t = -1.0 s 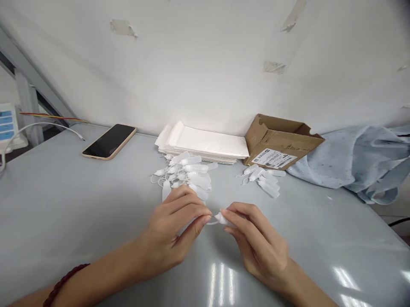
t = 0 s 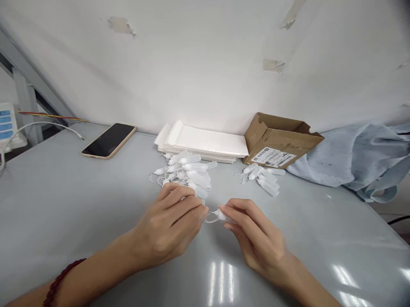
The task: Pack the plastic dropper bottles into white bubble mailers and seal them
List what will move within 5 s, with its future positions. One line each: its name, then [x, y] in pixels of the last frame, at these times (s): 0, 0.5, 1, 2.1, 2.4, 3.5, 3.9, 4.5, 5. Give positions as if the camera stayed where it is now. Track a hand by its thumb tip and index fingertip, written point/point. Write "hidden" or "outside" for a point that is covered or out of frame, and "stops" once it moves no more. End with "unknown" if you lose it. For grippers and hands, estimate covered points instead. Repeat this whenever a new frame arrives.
translucent plastic dropper bottle: [225, 216] [225, 217] [223, 219] [193, 199] [193, 199] [193, 199] [193, 199] [193, 199] hidden
translucent plastic dropper bottle: [267, 187] [267, 187] [267, 187] [268, 183] [268, 182] [267, 179] [231, 221] [227, 228] [226, 228]
left hand: [198, 209]/[206, 216] [201, 212]/[210, 216] [203, 215]/[212, 221] [177, 173]/[181, 171] [176, 172]/[181, 170] [184, 184]/[192, 182] [195, 196]/[202, 192] [196, 195]/[196, 204] [198, 197]/[200, 207]
right hand: [234, 223]/[220, 212] [237, 222]/[219, 211] [236, 224]/[217, 213] [254, 184]/[250, 176] [262, 183]/[261, 174] [269, 179]/[263, 171] [234, 217]/[221, 211] [229, 224]/[214, 220] [227, 223]/[211, 217]

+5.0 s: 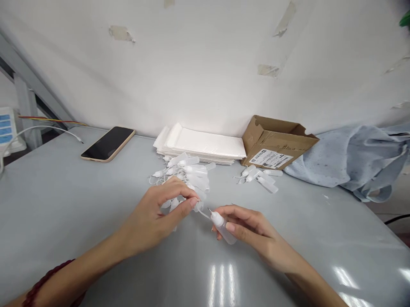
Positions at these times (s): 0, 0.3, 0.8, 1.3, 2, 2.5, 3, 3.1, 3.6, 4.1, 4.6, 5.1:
translucent plastic dropper bottle: [223, 228] [220, 228] [220, 227] [220, 226] [220, 225] [219, 222] [218, 221] [219, 220] [218, 223] [218, 224] [217, 225] [190, 188]
left hand: [196, 199]/[198, 209] [199, 204]/[202, 218] [201, 205]/[202, 220] [201, 207]/[201, 219] [200, 206]/[200, 219] [199, 208]/[200, 221] [199, 211]/[203, 222] [199, 211]/[205, 216] [198, 210]/[200, 222] [199, 212]/[205, 224] [201, 215]/[205, 225] [170, 170]/[165, 179]
right hand: [225, 224]/[209, 218] [223, 222]/[209, 218] [224, 222]/[209, 216] [225, 222]/[208, 216] [225, 221]/[208, 215] [223, 219]/[206, 216] [222, 220]/[206, 217] [222, 219]/[206, 216] [220, 221]/[203, 218] [219, 223]/[203, 221] [218, 222]/[202, 219] [246, 192]/[241, 181]

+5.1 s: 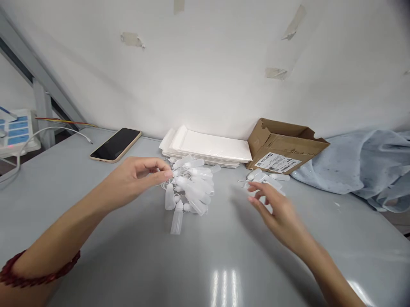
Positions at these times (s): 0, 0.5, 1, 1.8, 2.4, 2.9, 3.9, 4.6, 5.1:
translucent plastic dropper bottle: [275, 189] [275, 189] [275, 189] [255, 188] [235, 211] [232, 216] [227, 219] [229, 221] [226, 224]
left hand: [175, 172]/[170, 181] [173, 166]/[170, 174] [175, 168]/[171, 177] [195, 191]/[194, 193] [207, 206]/[205, 214] [208, 206]/[204, 223] [206, 210]/[205, 227] [207, 207]/[206, 221] [205, 217]/[207, 230]
right hand: [252, 197]/[246, 185] [268, 194]/[269, 190] [274, 192]/[275, 188] [264, 189]/[253, 189] [242, 205]/[228, 213] [239, 210]/[223, 213] [234, 219]/[218, 215] [237, 217]/[219, 216] [231, 222]/[214, 219]

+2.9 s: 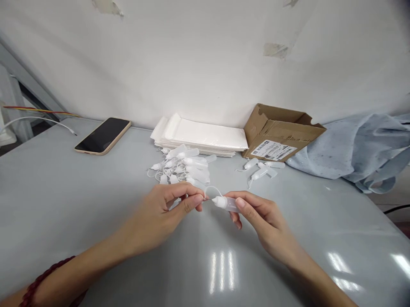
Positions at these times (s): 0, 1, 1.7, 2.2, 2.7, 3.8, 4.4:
translucent plastic dropper bottle: [227, 204] [222, 207] [225, 209] [222, 212] [218, 209] [184, 186] hidden
translucent plastic dropper bottle: [259, 173] [259, 173] [259, 173] [259, 173] [259, 173] [258, 175] [233, 217]
left hand: [203, 196]/[200, 213] [201, 199]/[201, 216] [202, 197]/[201, 210] [200, 206]/[203, 219] [196, 196]/[197, 205] [166, 159]/[167, 161] [202, 206]/[214, 187]
right hand: [235, 198]/[219, 201] [230, 207]/[214, 204] [233, 205]/[215, 205] [226, 210]/[210, 208] [225, 212]/[212, 197] [255, 179]/[245, 180] [228, 206]/[212, 209]

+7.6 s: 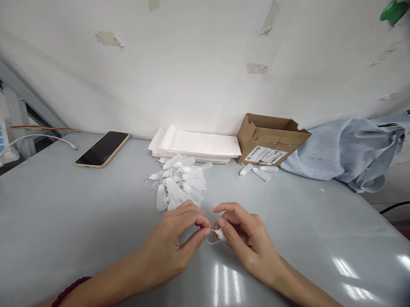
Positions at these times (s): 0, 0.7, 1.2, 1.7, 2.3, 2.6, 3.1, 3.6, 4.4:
translucent plastic dropper bottle: [223, 233] [221, 234] [226, 228] [224, 231] [206, 200] [184, 179] hidden hidden hidden
translucent plastic dropper bottle: [246, 169] [246, 169] [246, 169] [246, 169] [246, 169] [246, 170] [245, 171] [245, 173] [224, 207]
left hand: [206, 227]/[210, 239] [205, 230]/[214, 244] [204, 225]/[212, 227] [207, 225]/[213, 232] [182, 191]/[184, 194] [165, 165]/[164, 174] [168, 168]/[170, 166] [169, 173]/[172, 168] [196, 208]/[203, 204]
right hand: [220, 221]/[212, 216] [219, 223]/[211, 219] [226, 214]/[218, 209] [225, 218]/[216, 213] [225, 216]/[215, 207] [246, 181]/[239, 175] [259, 183]/[240, 170] [254, 179]/[238, 172] [226, 211]/[212, 205]

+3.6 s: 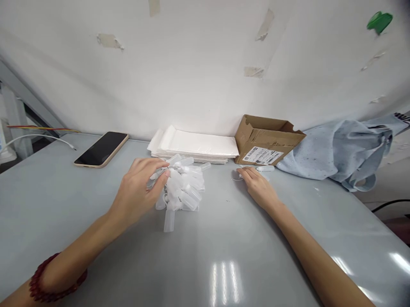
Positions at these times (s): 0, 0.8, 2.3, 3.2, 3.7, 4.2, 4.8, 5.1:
translucent plastic dropper bottle: [242, 172] [221, 204] [224, 212] [223, 211] [224, 213] [222, 215] [219, 216] [218, 209]
left hand: [169, 173]/[171, 167] [195, 206]/[201, 202] [197, 212]/[202, 222] [197, 210]/[204, 222] [198, 213]/[204, 225] [199, 214]/[205, 228] [199, 214]/[205, 226] [196, 208]/[202, 218]
right hand: [251, 178]/[236, 172] [224, 209]/[210, 203] [226, 217]/[208, 209] [228, 218]/[209, 208] [230, 220]/[209, 212] [230, 222]/[208, 214] [219, 221]/[208, 208] [224, 217]/[216, 203]

